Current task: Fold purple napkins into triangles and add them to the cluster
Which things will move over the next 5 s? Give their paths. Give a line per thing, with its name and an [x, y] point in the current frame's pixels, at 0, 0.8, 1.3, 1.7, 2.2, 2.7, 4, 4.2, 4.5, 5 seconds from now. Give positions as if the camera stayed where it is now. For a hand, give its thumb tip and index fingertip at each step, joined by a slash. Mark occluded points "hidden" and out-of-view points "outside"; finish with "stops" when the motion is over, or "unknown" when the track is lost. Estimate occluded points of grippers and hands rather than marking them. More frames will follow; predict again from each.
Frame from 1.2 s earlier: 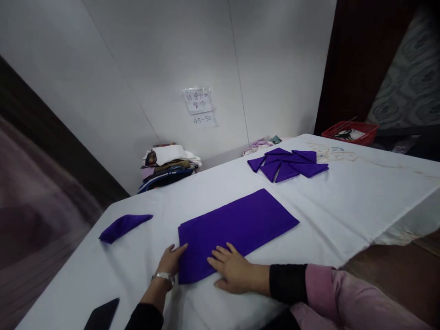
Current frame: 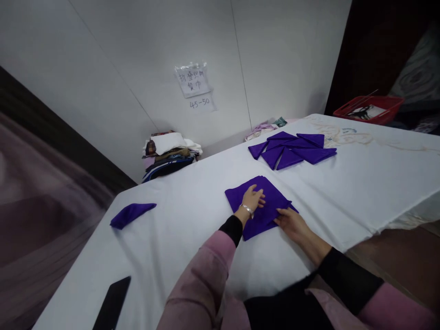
left hand: [262, 189]/[256, 185] [259, 232]/[261, 223] [246, 237]/[252, 233] [248, 237]/[250, 239] [244, 214]/[248, 209] [243, 198]/[235, 190] [253, 236]/[254, 236] [252, 236]/[254, 238] [249, 239]/[252, 239] [231, 236]/[235, 237]
right hand: [276, 209]/[274, 204] [290, 210]/[292, 210] [292, 209]/[294, 209] [292, 210]/[296, 211] [259, 238]/[252, 222] [249, 265]/[239, 236] [299, 212]/[292, 211] [298, 212]/[291, 212] [298, 215]/[291, 216] [286, 222]/[288, 230]

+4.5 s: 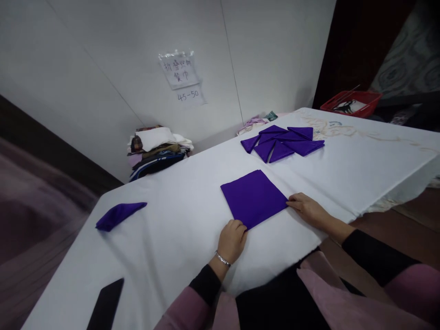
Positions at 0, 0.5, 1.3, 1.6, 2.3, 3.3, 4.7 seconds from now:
purple cloth napkin: [254, 198] [251, 199] [232, 208] stops
left hand: [245, 231]/[248, 231] [227, 229]/[231, 231] [253, 214]/[255, 214] [264, 203]/[262, 202] [261, 200]/[259, 202] [270, 201]/[263, 196] [265, 199]/[265, 198]
right hand: [291, 204]/[284, 206] [280, 212]/[281, 220] [276, 193]/[272, 193] [268, 192]/[266, 193] [269, 196]/[269, 196] [269, 194]/[268, 196] [265, 193]/[265, 196]

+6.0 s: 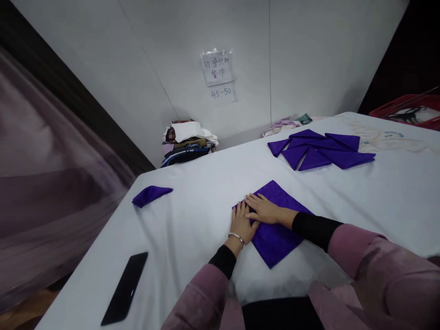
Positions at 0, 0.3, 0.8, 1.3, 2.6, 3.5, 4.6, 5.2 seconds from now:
left hand: [257, 220]/[249, 203] [257, 223]/[246, 206] [258, 223]/[246, 207] [256, 222]/[245, 206] [249, 216]/[236, 203] [260, 209]/[246, 196] [258, 212]/[245, 199] [249, 218]/[237, 205]
right hand: [246, 217]/[243, 201] [253, 212]/[250, 196] [268, 192]/[267, 182] [249, 210]/[246, 197] [246, 211]/[244, 194] [263, 195]/[263, 183] [246, 207]/[244, 193] [263, 193]/[263, 182]

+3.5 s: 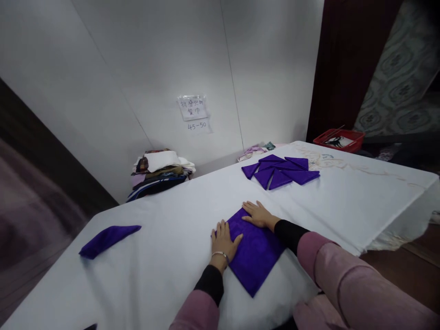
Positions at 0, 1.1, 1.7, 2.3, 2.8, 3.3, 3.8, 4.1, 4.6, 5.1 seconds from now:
purple cloth napkin: [252, 247] [252, 247] [252, 247] [251, 244] [242, 246] [239, 247] [239, 244] [239, 245] stops
left hand: [240, 234]/[226, 223] [239, 238]/[226, 226] [230, 246]/[218, 234] [260, 300]/[257, 267] [216, 280]/[226, 272] [251, 279]/[255, 272] [246, 275]/[252, 270] [250, 281]/[251, 265] [224, 288]/[234, 278] [220, 290]/[227, 281]
right hand: [242, 218]/[241, 206] [227, 234]/[224, 220] [242, 217]/[241, 206] [273, 224]/[271, 216] [280, 255]/[270, 236] [288, 272]/[268, 263] [275, 269]/[259, 257] [275, 266]/[260, 263] [280, 274]/[265, 273] [263, 255]/[261, 258]

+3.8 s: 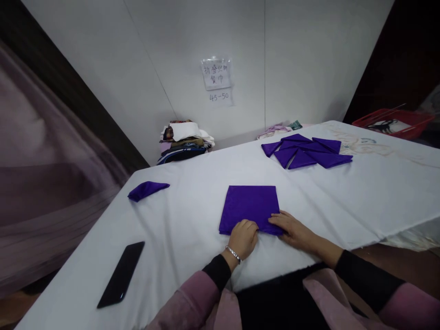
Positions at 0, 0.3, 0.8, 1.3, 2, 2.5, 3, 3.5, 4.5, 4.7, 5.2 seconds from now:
purple cloth napkin: [252, 209] [251, 210] [256, 213] [255, 211] [255, 221] [252, 218] [252, 222] stops
left hand: [255, 234]/[260, 231] [257, 238]/[260, 227] [235, 239]/[243, 234] [231, 239]/[237, 234] [218, 220]/[218, 217] [217, 212]/[217, 214] [213, 217]/[214, 221] [212, 219]/[214, 221] [242, 219]/[230, 205] [239, 206]/[231, 200] [234, 189]/[226, 185]
right hand: [282, 234]/[268, 223] [282, 232]/[268, 227] [285, 239]/[272, 235] [273, 221]/[270, 223] [280, 200]/[278, 197] [279, 203]/[281, 203] [239, 201]/[235, 195] [235, 207]/[232, 197] [237, 193]/[238, 184] [237, 193]/[238, 184] [240, 192]/[238, 184]

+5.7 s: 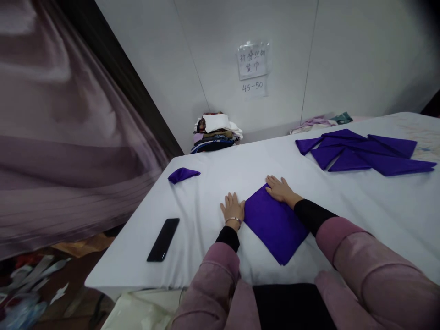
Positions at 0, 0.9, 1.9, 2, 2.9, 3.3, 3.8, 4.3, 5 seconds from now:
left hand: [242, 201]/[234, 194] [273, 192]/[272, 182] [275, 190]/[270, 181] [275, 191]/[270, 181] [260, 218]/[248, 205] [234, 217]/[234, 210] [236, 215]/[237, 212] [235, 215]/[238, 213] [244, 211]/[244, 204]
right hand: [266, 188]/[264, 180] [274, 192]/[271, 184] [321, 219]/[315, 200] [305, 211]/[300, 194] [261, 200]/[259, 188] [257, 199]/[252, 190] [243, 208]/[240, 210] [241, 209]/[240, 212] [249, 205]/[244, 198]

